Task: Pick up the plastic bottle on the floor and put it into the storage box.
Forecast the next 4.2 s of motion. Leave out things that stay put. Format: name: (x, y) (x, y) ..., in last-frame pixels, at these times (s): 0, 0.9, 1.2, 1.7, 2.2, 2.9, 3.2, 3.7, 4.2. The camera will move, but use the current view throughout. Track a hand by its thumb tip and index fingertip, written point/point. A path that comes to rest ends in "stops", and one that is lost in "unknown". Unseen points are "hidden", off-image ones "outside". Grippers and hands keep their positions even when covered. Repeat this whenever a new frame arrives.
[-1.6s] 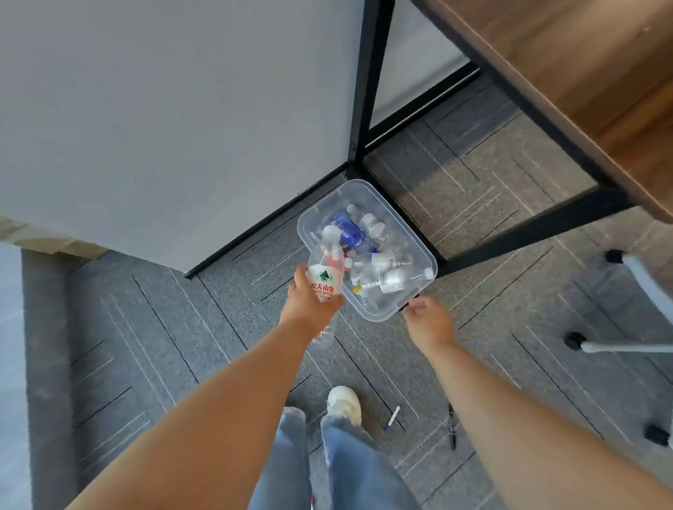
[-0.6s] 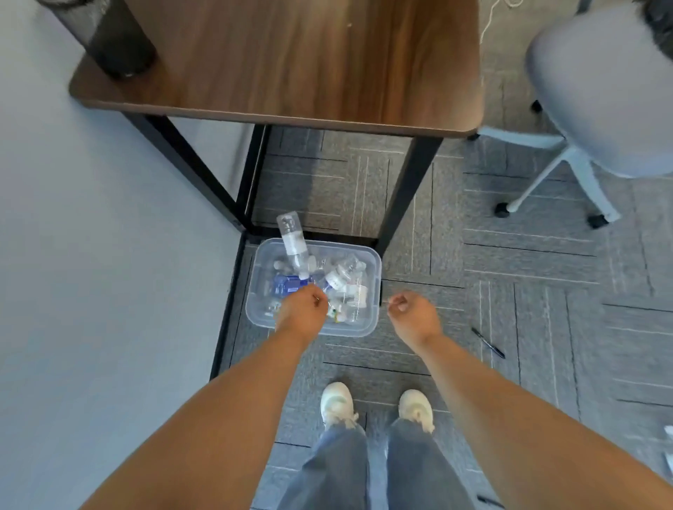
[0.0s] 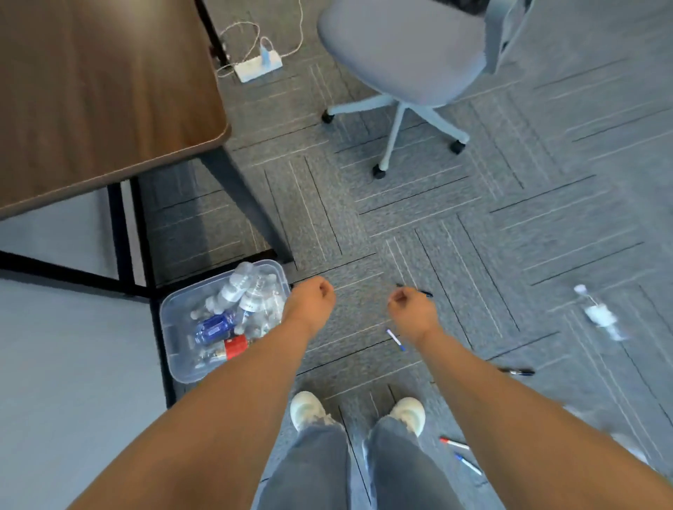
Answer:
clear bottle with white label: hidden (565, 434) (565, 434) (565, 434) (565, 434) (584, 460) (585, 454) outside outside
left hand: (329, 288)/(332, 297) outside outside outside (602, 476)/(603, 459) (588, 490)/(592, 452) (593, 486)/(599, 447) outside outside
right hand: (393, 299)/(389, 301) outside outside outside outside outside outside outside outside

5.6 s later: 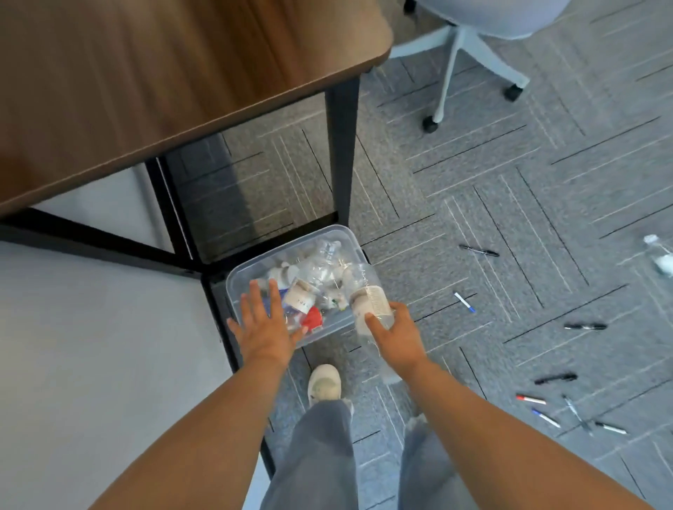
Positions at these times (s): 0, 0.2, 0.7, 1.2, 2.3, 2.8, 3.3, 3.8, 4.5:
clear bottle with white label: (303, 292) (309, 273) (309, 273) (309, 273) hidden hidden hidden hidden hidden
clear bottle with white label: (372, 313) (370, 311) (347, 275) (347, 275) hidden hidden hidden hidden hidden
left hand: (303, 322)/(267, 277) (266, 342)/(245, 314) (270, 341)/(264, 322) (340, 321)/(338, 326) outside outside outside outside outside
right hand: (368, 315)/(389, 303) (354, 305)/(380, 301) (356, 315)/(380, 305) (418, 344)/(414, 345) outside outside outside outside outside

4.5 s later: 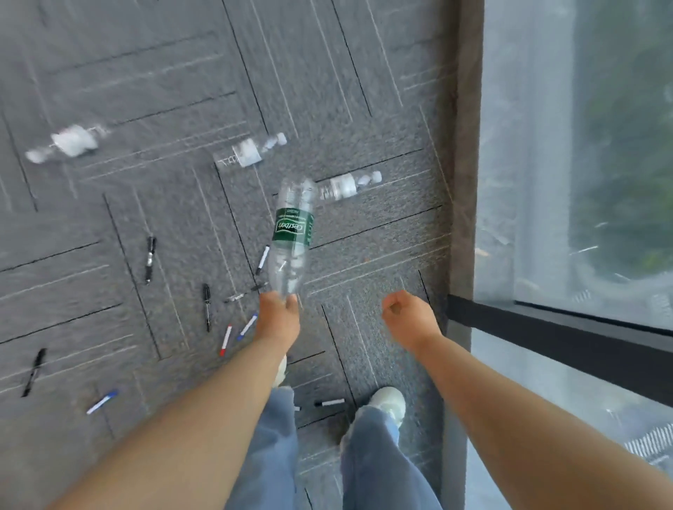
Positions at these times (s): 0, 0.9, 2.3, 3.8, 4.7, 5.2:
clear bottle with green label: (291, 236) (260, 160) outside outside outside outside
clear bottle with white label: (347, 186) (347, 186) (287, 44) outside outside outside
left hand: (289, 292)/(279, 303) (287, 177)/(278, 196) outside/(136, 32) outside outside outside
right hand: (389, 307)/(382, 302) (356, 182)/(359, 190) outside unknown

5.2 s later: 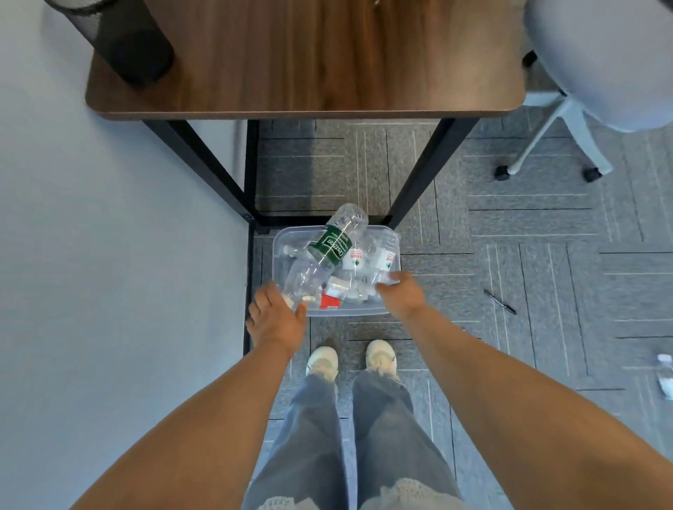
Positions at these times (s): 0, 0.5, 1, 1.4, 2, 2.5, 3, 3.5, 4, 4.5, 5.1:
clear bottle with green label: (327, 252) (321, 286) stops
left hand: (301, 300)/(270, 282) (281, 304)/(277, 298) (363, 300)/(360, 295) (535, 379)/(524, 371) outside outside outside outside outside outside (666, 396)/outside
right hand: (377, 284)/(389, 276) (363, 291)/(373, 285) (438, 324)/(440, 320) (579, 452)/(582, 448) outside outside outside outside outside outside outside

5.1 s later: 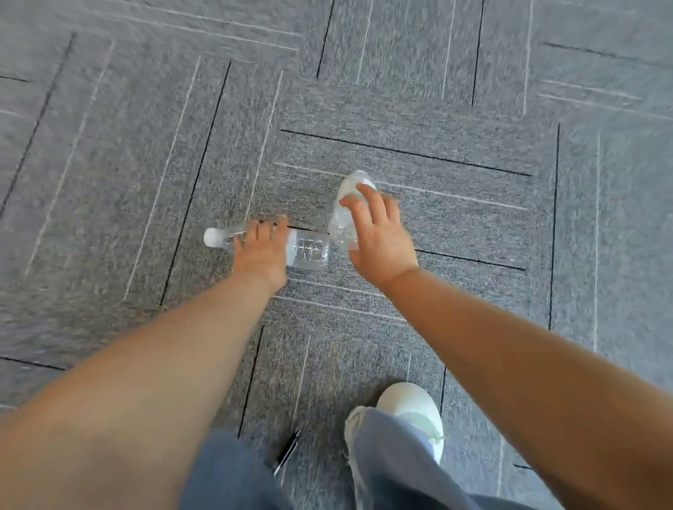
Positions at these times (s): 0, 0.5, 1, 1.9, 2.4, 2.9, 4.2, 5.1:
clear bottle with red and white label: (351, 210) (341, 266) hidden hidden hidden hidden outside outside
clear bottle with red and white label: (273, 245) (251, 322) hidden hidden hidden hidden outside outside
left hand: (272, 273)/(281, 210) (249, 354)/(243, 289) unknown
right hand: (360, 244)/(344, 198) (353, 312)/(328, 252) unknown

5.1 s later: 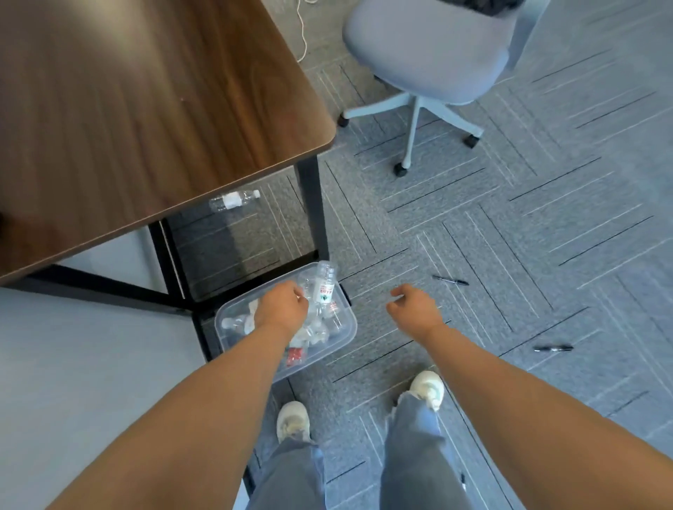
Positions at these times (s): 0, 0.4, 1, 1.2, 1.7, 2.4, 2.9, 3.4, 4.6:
clear bottle with red and white label: (233, 200) (233, 200) (233, 200) (233, 200) (233, 200) (233, 200) (224, 194) (267, 154) (365, 239)
left hand: (300, 296)/(302, 299) (427, 239)/(428, 241) (413, 125)/(416, 128) (382, 79)/(383, 79) (328, 94)/(327, 96) (272, 168)/(257, 167) (270, 178)/(253, 173) (293, 152)/(288, 152) (396, 231)/(387, 225)
right hand: (392, 304)/(392, 295) (524, 232)/(520, 236) (486, 122)/(484, 129) (450, 82)/(452, 86) (361, 66)/(364, 73) (287, 133)/(290, 135) (294, 144)/(293, 145) (315, 138)/(317, 137) (370, 183)/(370, 185)

